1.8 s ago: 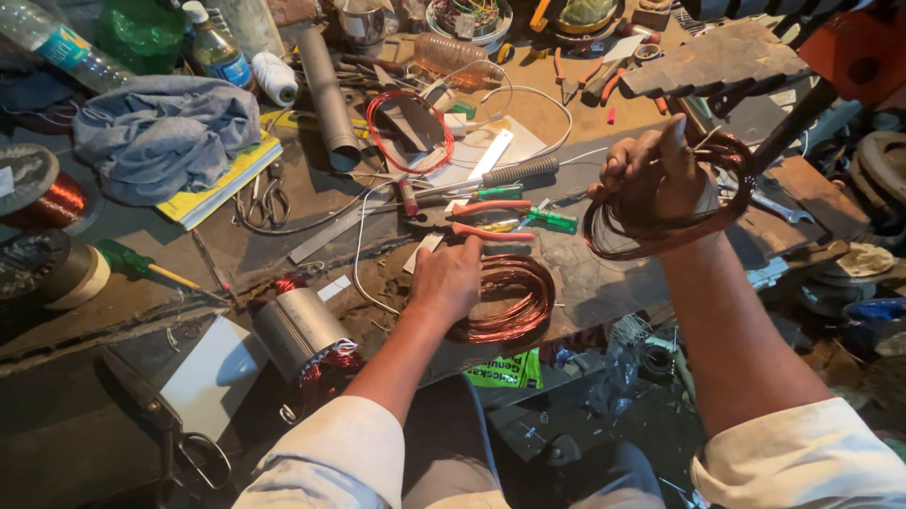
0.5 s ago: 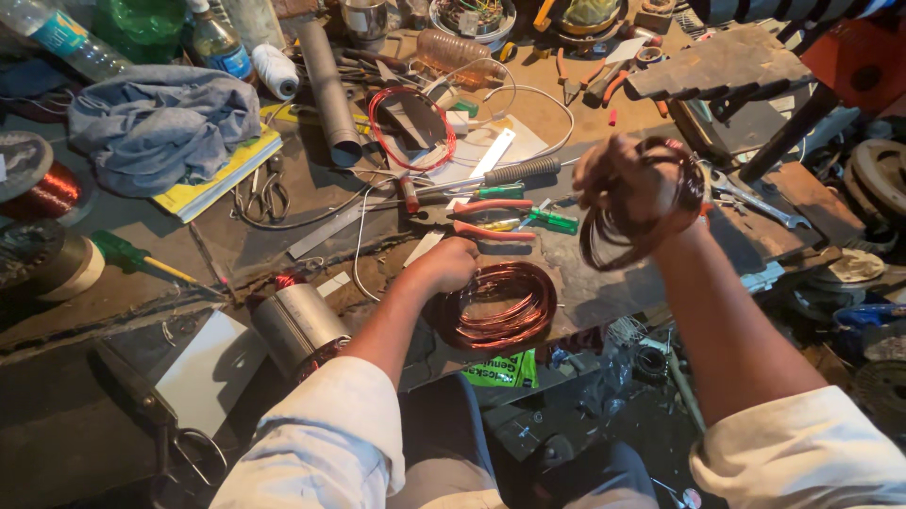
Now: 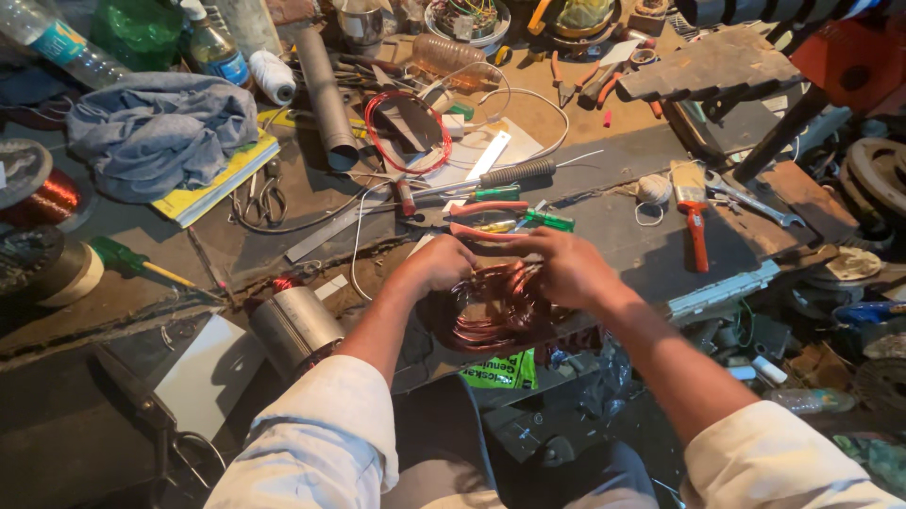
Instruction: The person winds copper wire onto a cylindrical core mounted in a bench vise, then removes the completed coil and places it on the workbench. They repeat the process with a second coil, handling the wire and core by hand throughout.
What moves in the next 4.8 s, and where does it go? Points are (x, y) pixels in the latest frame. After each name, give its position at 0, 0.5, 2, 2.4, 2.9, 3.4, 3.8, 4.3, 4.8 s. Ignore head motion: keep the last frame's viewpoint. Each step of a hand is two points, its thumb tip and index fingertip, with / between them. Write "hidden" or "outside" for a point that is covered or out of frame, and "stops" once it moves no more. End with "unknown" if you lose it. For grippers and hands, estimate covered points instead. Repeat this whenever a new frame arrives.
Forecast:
dark copper wire coil: (498, 304) (491, 306) (485, 305) (522, 292) (533, 281) (577, 250) (598, 256) (601, 262) (603, 265)
left hand: (476, 272)/(489, 269) (482, 279)/(493, 274) (471, 256)/(468, 259) (523, 296)/(507, 269) (533, 264)/(529, 243) (533, 238)/(513, 221) (500, 339)/(494, 318) (489, 337)/(490, 327) (508, 334)/(494, 303)
right hand: (531, 276)/(505, 250) (514, 278)/(505, 262) (502, 282)/(492, 265) (535, 279)/(529, 257) (562, 302)/(572, 229) (606, 244)/(595, 214) (624, 230)/(616, 224) (625, 250)/(628, 238) (697, 251)/(696, 241)

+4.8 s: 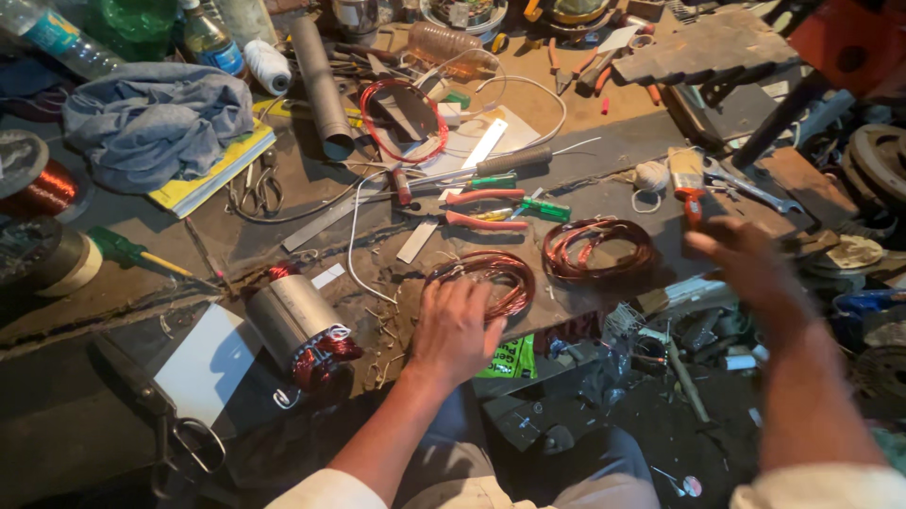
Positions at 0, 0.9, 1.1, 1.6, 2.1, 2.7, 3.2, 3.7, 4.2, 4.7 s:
steel motor stator with copper windings: (297, 322) (297, 322) (297, 322) (297, 322) (297, 322) (297, 322) (297, 322) (308, 318) (315, 315) (320, 319)
left hand: (501, 318)/(488, 288) (732, 345)/(723, 290) (677, 301)/(675, 287) (664, 399)/(660, 360) (540, 482)/(540, 443) (478, 448)/(505, 456) (299, 308)/(298, 302) (351, 274)/(322, 275) (362, 267)/(343, 265) (360, 272)/(343, 277)
right hand: (690, 235)/(689, 225) (559, 429)/(548, 388) (544, 464)/(538, 408) outside/(493, 493) outside (432, 502)/(424, 442) (418, 481)/(421, 453) (358, 475)/(360, 455) (413, 454)/(412, 430) (366, 397)/(369, 357)

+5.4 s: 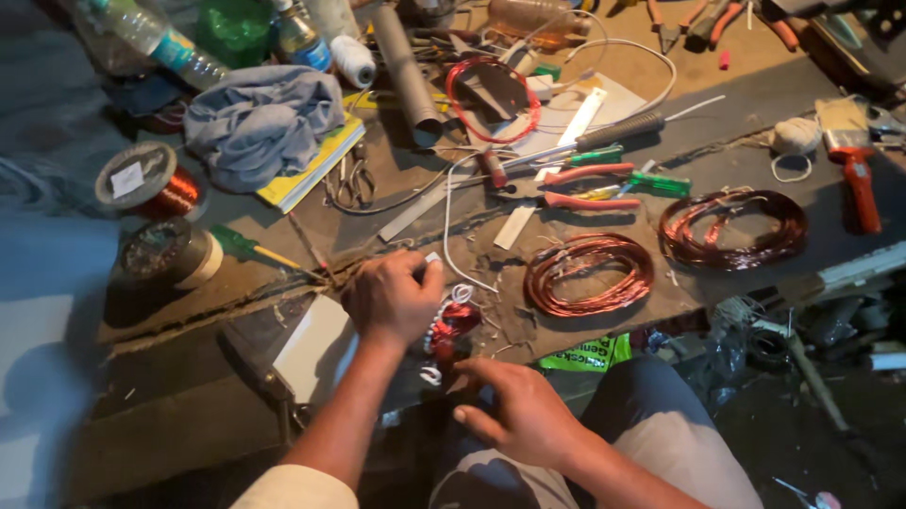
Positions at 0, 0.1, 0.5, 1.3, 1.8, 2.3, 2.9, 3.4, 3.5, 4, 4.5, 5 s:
steel motor stator with copper windings: (419, 314) (410, 311) (387, 313) (439, 320) (451, 320) stops
large black metal scissors: (276, 386) (276, 386) (276, 386) (276, 386) (276, 386) (276, 386) (276, 386) (276, 386) (276, 386) (276, 386) (276, 386) (288, 367)
left hand: (436, 261)/(423, 275) (429, 260)/(418, 276) (359, 265)/(343, 259) (409, 303)/(386, 315) (439, 309)/(415, 311) (427, 354)/(385, 330) (651, 460)/(565, 324) (384, 437)/(310, 347) (395, 456)/(339, 370) (423, 478)/(385, 402) (360, 438)/(272, 399) (343, 408)/(282, 396)
right hand: (461, 410)/(459, 365) (457, 397)/(464, 364) (420, 359)/(437, 336) (473, 347)/(491, 337) (490, 346)/(510, 328) (555, 351)/(561, 330) (623, 347)/(579, 280) (666, 339)/(652, 297) (661, 347)/(645, 298) (602, 343)/(593, 313) (625, 384)/(612, 368) (599, 400)/(585, 383)

